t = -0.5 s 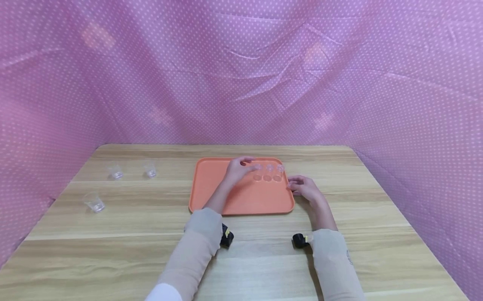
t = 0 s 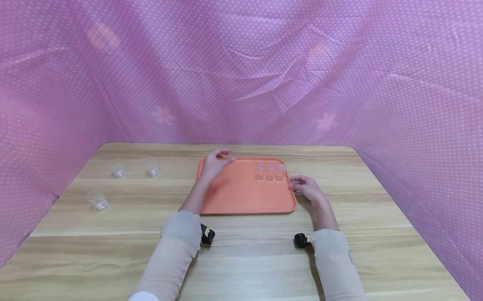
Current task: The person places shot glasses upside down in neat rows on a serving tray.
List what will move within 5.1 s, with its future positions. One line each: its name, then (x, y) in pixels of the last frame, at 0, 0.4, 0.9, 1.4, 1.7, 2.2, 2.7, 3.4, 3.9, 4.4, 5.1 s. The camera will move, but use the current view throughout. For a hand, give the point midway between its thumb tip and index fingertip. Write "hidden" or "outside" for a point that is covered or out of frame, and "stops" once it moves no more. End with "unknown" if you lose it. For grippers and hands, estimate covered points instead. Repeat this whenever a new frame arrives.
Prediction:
clear shot glass: (152, 169) (152, 169) (152, 169) (152, 169) (152, 169) (153, 170) (154, 170) (155, 166) (166, 161) (178, 158) (203, 159)
left hand: (230, 155) (200, 153) (158, 155) (141, 162) (143, 167) (151, 171) (152, 172) (154, 169) (165, 162) (177, 160) (201, 159)

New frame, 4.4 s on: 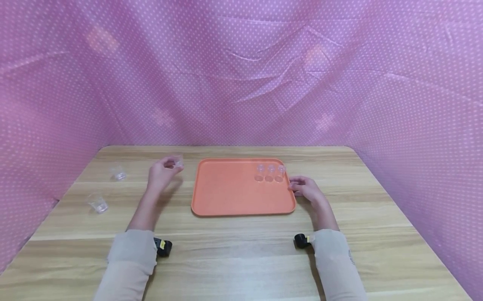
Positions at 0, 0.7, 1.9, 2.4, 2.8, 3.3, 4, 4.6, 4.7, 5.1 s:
clear shot glass: (178, 161) (203, 162) (230, 166) (238, 167) (238, 169) (244, 172) (247, 174) stops
left hand: (177, 163) (201, 162) (227, 168) (230, 167) (232, 164) (242, 166) (247, 168) stops

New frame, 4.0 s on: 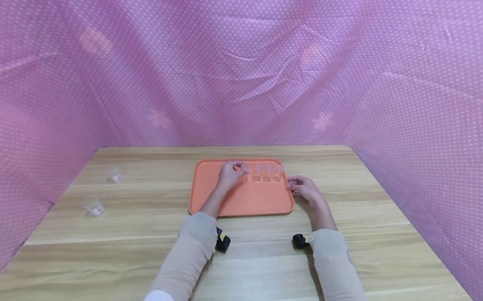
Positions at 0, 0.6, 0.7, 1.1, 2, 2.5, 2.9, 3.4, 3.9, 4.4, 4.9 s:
left hand: (244, 168) (245, 167) (245, 167) (245, 166) (197, 157) (131, 163) (95, 175) (85, 188) (97, 201) (97, 205) (94, 211)

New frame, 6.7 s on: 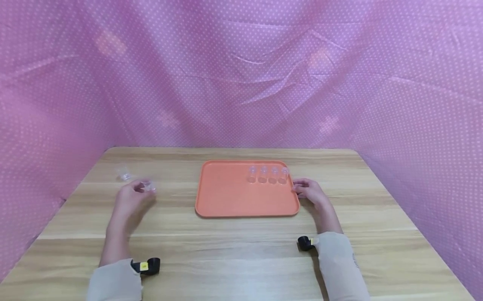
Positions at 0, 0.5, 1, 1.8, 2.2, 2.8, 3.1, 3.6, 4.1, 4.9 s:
clear shot glass: (149, 185) (172, 178) (192, 173) (219, 168) (228, 169) (231, 176) (232, 175) (238, 173) stops
left hand: (149, 186) (172, 181) (191, 174) (217, 170) (225, 170) (228, 170) (229, 167) (236, 165) (239, 168) (240, 169)

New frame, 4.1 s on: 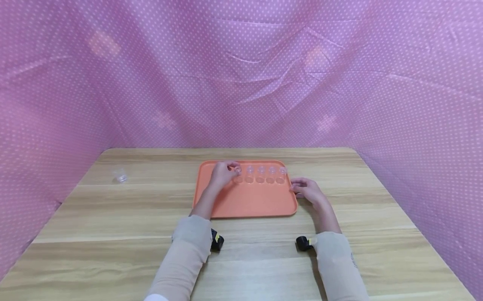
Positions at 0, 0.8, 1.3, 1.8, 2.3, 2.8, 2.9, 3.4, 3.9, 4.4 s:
left hand: (236, 169) (238, 169) (217, 163) (162, 160) (126, 166) (111, 177) (112, 180) (117, 181) stops

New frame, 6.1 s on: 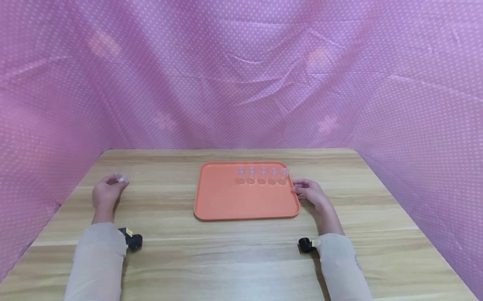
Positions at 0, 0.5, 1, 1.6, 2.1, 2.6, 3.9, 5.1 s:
clear shot glass: (122, 177) (127, 176) (146, 171) (162, 167) (176, 164) (192, 164) (218, 168) (223, 175)
left hand: (121, 178) (128, 178) (145, 173) (161, 169) (175, 167) (191, 165) (211, 167) (222, 168)

